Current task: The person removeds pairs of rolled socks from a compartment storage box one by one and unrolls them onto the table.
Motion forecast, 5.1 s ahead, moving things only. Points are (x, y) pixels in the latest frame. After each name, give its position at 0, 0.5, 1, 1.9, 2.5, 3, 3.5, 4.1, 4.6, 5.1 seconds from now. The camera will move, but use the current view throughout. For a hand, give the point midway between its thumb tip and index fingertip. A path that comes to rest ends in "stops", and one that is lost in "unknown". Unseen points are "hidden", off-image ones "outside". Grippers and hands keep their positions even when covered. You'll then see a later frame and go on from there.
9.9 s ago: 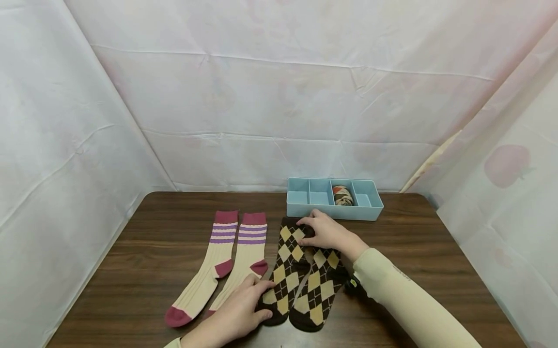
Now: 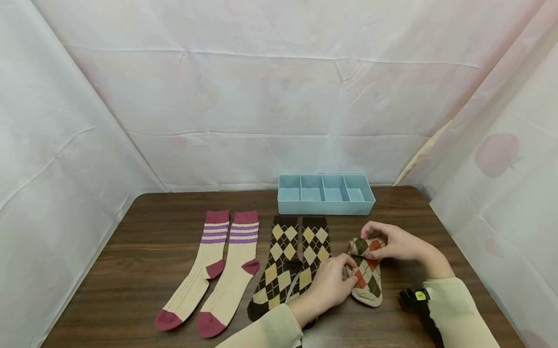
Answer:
beige argyle sock with orange and green diamonds: (367, 271) (367, 270) (367, 269) (368, 267) (369, 273) (372, 278) (371, 276) (371, 275) (372, 278) (374, 280)
left hand: (357, 276) (358, 275) (358, 278) (358, 278) (362, 281) (362, 286) (362, 287) (362, 289) (364, 292) (366, 298)
right hand: (366, 248) (367, 249) (368, 234) (369, 237) (370, 242) (371, 237) (371, 234) (370, 236) (372, 231) (374, 230)

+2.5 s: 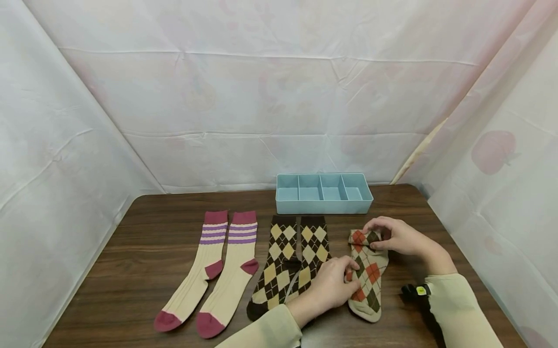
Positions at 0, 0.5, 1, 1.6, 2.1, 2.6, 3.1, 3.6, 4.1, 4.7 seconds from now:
beige argyle sock with orange and green diamonds: (368, 272) (370, 276) (370, 274) (370, 274) (371, 277) (373, 278) (373, 278) (374, 277) (375, 277) (383, 278)
left hand: (360, 279) (361, 285) (361, 285) (361, 287) (363, 291) (365, 296) (365, 296) (366, 302) (367, 303) (379, 304)
right hand: (368, 241) (369, 236) (370, 233) (368, 234) (371, 229) (372, 229) (370, 233) (378, 221) (371, 232) (374, 237)

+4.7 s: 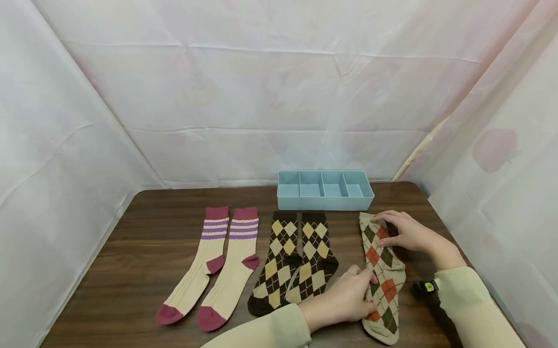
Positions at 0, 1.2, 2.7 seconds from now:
beige argyle sock with orange and green diamonds: (383, 275) (390, 274) (352, 261)
left hand: (379, 300) (386, 318) (341, 298)
right hand: (374, 234) (380, 233) (355, 221)

